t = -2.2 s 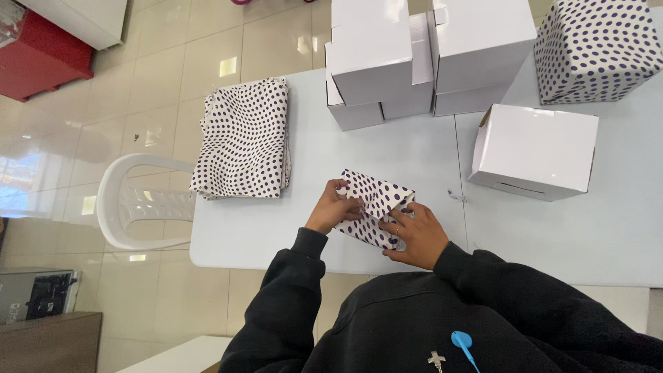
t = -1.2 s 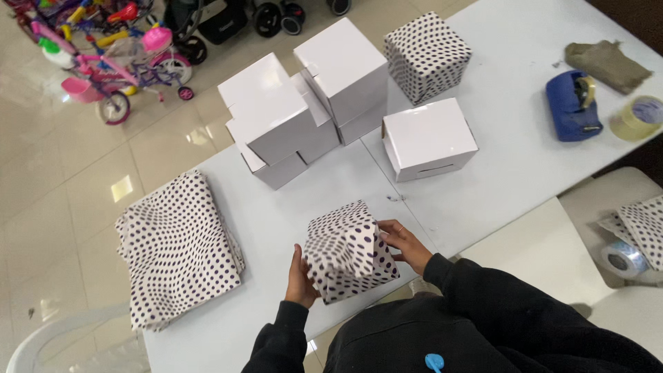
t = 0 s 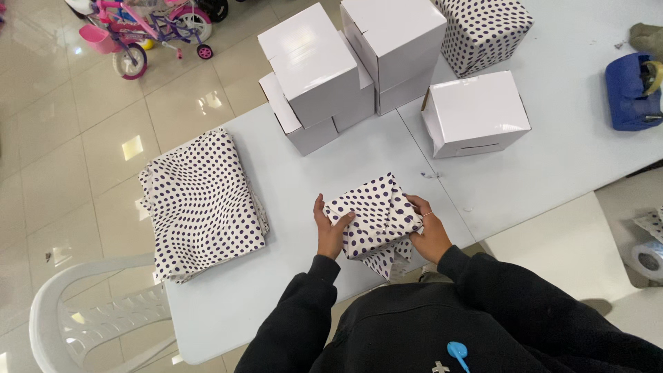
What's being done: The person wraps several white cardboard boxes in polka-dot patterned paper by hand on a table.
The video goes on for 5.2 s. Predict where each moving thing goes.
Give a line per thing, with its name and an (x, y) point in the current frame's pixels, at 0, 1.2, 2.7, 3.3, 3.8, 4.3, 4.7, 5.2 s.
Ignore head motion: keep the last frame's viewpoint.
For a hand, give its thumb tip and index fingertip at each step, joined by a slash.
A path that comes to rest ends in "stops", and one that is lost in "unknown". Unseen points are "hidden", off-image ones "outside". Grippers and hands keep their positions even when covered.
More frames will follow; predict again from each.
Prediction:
polka-dot wrapping paper sheet: (373, 220) (373, 214) (381, 217) (374, 218) (359, 232) (367, 243) (356, 246) (369, 241)
left hand: (353, 211)/(322, 196) (365, 229)/(356, 220) (356, 195)/(345, 175) (328, 224)/(334, 220) (312, 227)/(320, 224) (327, 261)/(357, 266) (334, 271)/(365, 280) (343, 256)/(332, 239)
right hand: (414, 232)/(407, 196) (395, 235)/(386, 220) (397, 237)/(389, 222) (405, 227)/(404, 200) (410, 266)/(392, 227) (349, 210)/(346, 204) (358, 217)/(352, 211) (389, 241)/(399, 230)

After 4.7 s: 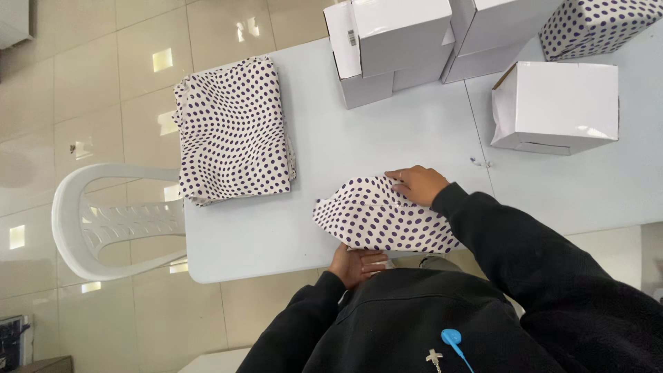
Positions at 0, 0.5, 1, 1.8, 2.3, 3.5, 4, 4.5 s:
polka-dot wrapping paper sheet: (383, 216) (400, 215) (400, 214) (403, 216) (394, 220) (428, 227) (419, 199) (419, 199)
white cardboard box: hidden hidden hidden hidden hidden (394, 189) (395, 203) (392, 213)
left hand: (352, 234)/(380, 250) (368, 222)/(360, 202) (378, 228)/(357, 206) (387, 232)/(376, 209) (391, 237)/(378, 215) (419, 238)/(404, 204) (430, 240)/(400, 248) (353, 240)/(342, 241)
right hand: (395, 187)/(389, 179) (419, 220)/(433, 211) (433, 217)/(462, 190) (418, 211)/(409, 202) (401, 210)/(402, 205) (399, 153)/(389, 145) (427, 117)/(415, 111) (427, 189)/(442, 178)

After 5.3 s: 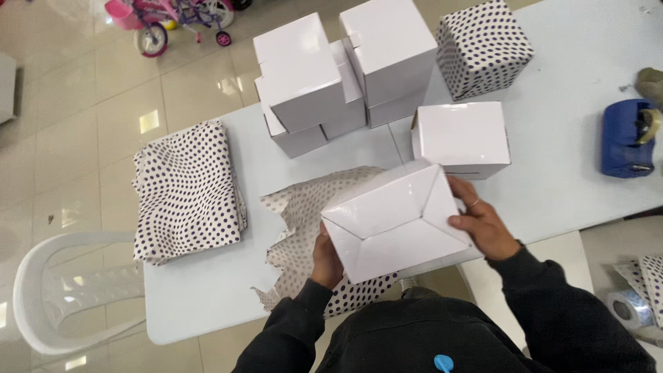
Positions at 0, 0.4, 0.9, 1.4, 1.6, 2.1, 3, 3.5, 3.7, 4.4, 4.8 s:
polka-dot wrapping paper sheet: (309, 238) (309, 238) (309, 238) (332, 236) (335, 236) (338, 233) (323, 229) (325, 230) (327, 236) (335, 221) (325, 215)
white cardboard box: (394, 221) (466, 120) stops
left hand: (335, 231)/(339, 209) (420, 138)/(408, 116) (401, 179)/(393, 152) (349, 312)/(344, 313) (369, 301)/(376, 301) (311, 272)/(300, 249) (306, 221)/(289, 202) (260, 299)/(279, 273) (273, 290)/(289, 280) (280, 263)/(281, 271) (284, 261)/(283, 264)
right hand: (450, 218)/(446, 177) (518, 158)/(536, 118) (495, 177)/(525, 159) (387, 218)/(363, 219) (375, 208)/(357, 205) (369, 275)/(341, 242) (354, 201)/(365, 177) (429, 257)/(393, 245) (400, 273)/(395, 264) (402, 232)/(411, 234) (391, 229)/(402, 234)

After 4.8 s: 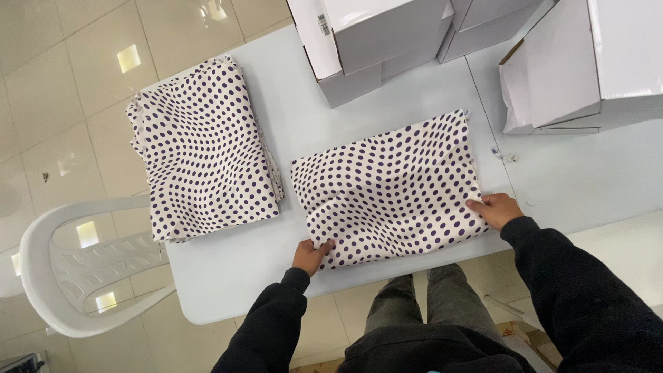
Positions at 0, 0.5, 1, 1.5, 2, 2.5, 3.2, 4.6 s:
polka-dot wrapping paper sheet: (388, 192) (395, 204) (391, 198) (386, 186) (388, 186) (389, 183) (398, 180) (392, 204)
left hand: (332, 241)/(329, 243) (329, 240)/(326, 247) (335, 238)/(302, 211) (336, 224)/(289, 203) (330, 234)/(321, 207) (357, 238)/(356, 211) (384, 257)/(356, 210) (350, 256)/(311, 246)
right hand: (464, 203)/(473, 207) (473, 211)/(480, 214) (462, 179)/(478, 184) (451, 154)/(458, 162) (456, 155)/(466, 158) (453, 156)/(464, 152) (373, 253)/(379, 218) (460, 209)/(481, 194)

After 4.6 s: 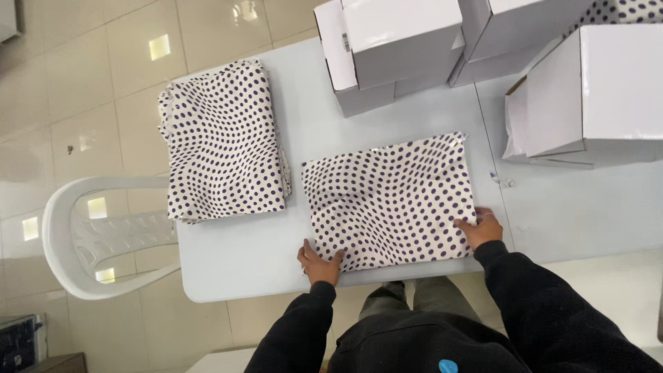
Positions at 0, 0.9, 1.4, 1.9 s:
polka-dot wrapping paper sheet: (390, 205) (227, 154) (223, 140) (231, 138)
left hand: (345, 251)/(310, 237) (205, 211)/(217, 211) (234, 193)/(240, 205) (249, 182)/(246, 206)
right hand: (453, 219)/(475, 208) (451, 178)/(450, 167) (454, 232)/(456, 223) (482, 244)/(478, 236)

